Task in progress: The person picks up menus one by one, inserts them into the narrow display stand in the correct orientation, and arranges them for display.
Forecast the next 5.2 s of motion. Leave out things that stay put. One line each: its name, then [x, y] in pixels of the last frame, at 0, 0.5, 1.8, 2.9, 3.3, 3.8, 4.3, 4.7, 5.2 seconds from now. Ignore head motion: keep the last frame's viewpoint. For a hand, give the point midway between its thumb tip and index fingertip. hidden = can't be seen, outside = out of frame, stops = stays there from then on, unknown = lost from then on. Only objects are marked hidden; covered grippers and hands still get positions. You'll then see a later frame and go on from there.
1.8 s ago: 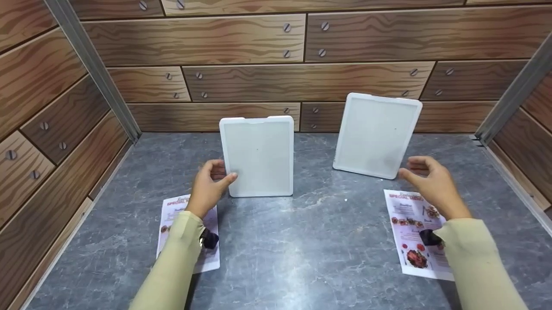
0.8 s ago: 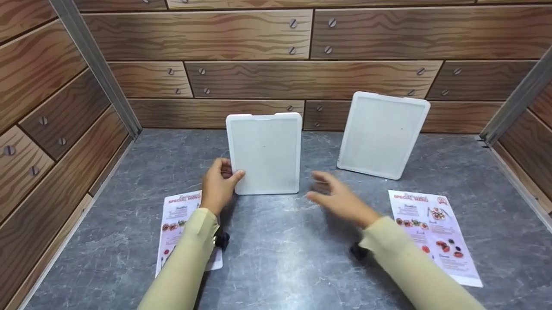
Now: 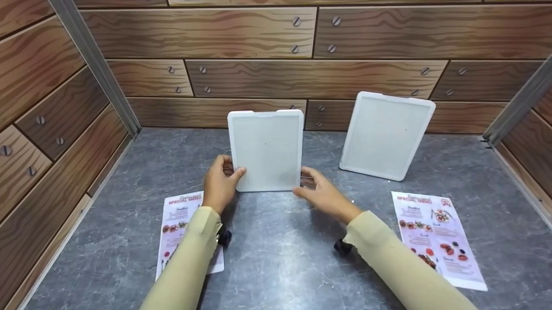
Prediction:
white display stand: [386, 136] [386, 136] [386, 136] [386, 136] [387, 136] [386, 136] [380, 139] [371, 145] [362, 151]
left hand: [250, 169] [246, 162] [293, 174] [353, 157] [356, 149] [358, 147] [355, 151] [348, 162] [342, 173]
right hand: [304, 182] [313, 180] [383, 177] [418, 164] [412, 165] [413, 164] [409, 163] [400, 168] [393, 171]

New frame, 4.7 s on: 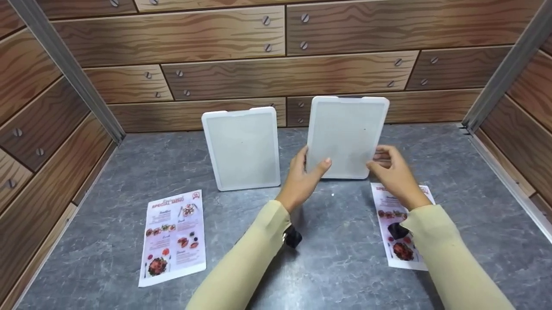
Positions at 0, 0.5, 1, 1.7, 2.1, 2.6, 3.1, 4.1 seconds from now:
white display stand: [346, 138] [337, 144] stops
left hand: [324, 157] [318, 167] [316, 168] [300, 167] [254, 163] [210, 163] [216, 175] [210, 183]
right hand: [377, 159] [370, 163] [369, 164] [381, 159] [375, 155] [357, 165] [352, 172] [343, 180]

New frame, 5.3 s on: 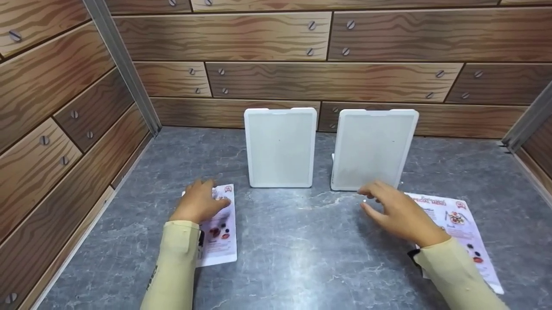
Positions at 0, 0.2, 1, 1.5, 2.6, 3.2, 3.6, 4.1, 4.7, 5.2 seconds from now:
printed special menu sheet: [208, 225] [208, 225] [208, 224] [209, 226] [211, 231] [215, 235] [219, 236] [224, 238] [221, 237] [231, 240]
left hand: [232, 194] [231, 195] [225, 195] [225, 203] [225, 208] [225, 210] [228, 215] [229, 211] [228, 214] [235, 213]
right hand: [365, 203] [364, 205] [348, 207] [325, 209] [325, 220] [326, 221] stops

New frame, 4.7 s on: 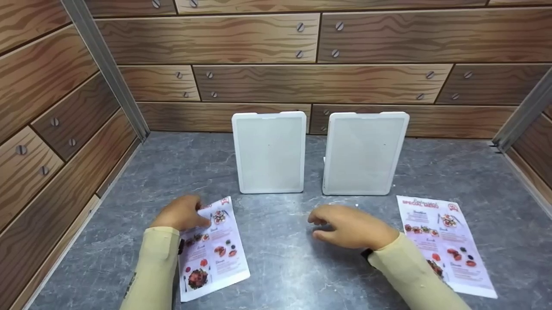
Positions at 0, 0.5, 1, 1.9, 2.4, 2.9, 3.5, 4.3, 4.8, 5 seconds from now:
printed special menu sheet: [210, 247] [220, 250] [237, 254] [291, 238] [301, 231] [300, 221] [304, 202] [311, 189] [311, 177] [311, 178]
left hand: [218, 222] [224, 221] [236, 220] [286, 204] [296, 196] [282, 186] [288, 193] [290, 195] [295, 192] [295, 195]
right hand: [319, 231] [320, 231] [320, 228] [317, 214] [323, 207] [327, 200] [335, 185] [349, 174] stops

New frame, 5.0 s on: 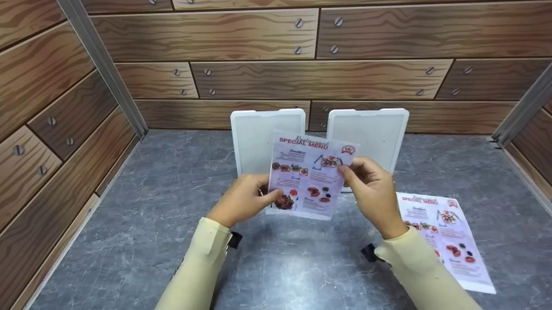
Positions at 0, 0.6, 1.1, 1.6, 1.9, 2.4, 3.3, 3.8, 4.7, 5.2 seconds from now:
printed special menu sheet: [310, 176] [311, 165] [306, 169] [313, 171] [314, 168] [317, 168] [326, 164] [334, 162] [344, 157] [343, 159]
left hand: [294, 193] [294, 193] [291, 186] [287, 187] [288, 191] [289, 182] [263, 164] [246, 161] [251, 164] [252, 164]
right hand: [347, 172] [343, 173] [343, 174] [345, 172] [348, 172] [348, 172] [360, 163] [367, 159] [376, 155] [376, 154]

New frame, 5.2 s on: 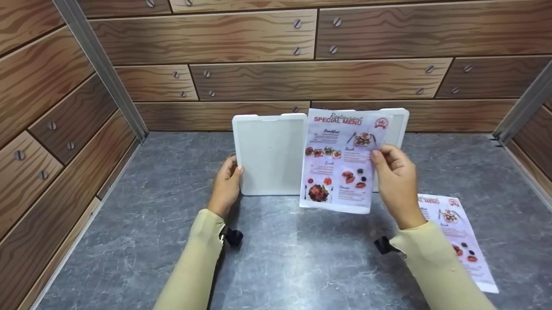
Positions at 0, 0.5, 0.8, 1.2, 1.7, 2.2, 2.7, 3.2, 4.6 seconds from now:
printed special menu sheet: [342, 160] [342, 160] [339, 160] [336, 159] [327, 154] [335, 160] [335, 155] [314, 166] [296, 147]
left hand: [252, 166] [243, 159] [249, 149] [311, 193] [308, 186] [305, 191] [301, 189] [292, 178] [275, 149]
right hand: [376, 155] [375, 154] [373, 155] [369, 155] [358, 163] [365, 159] [365, 157] [346, 172] [333, 128]

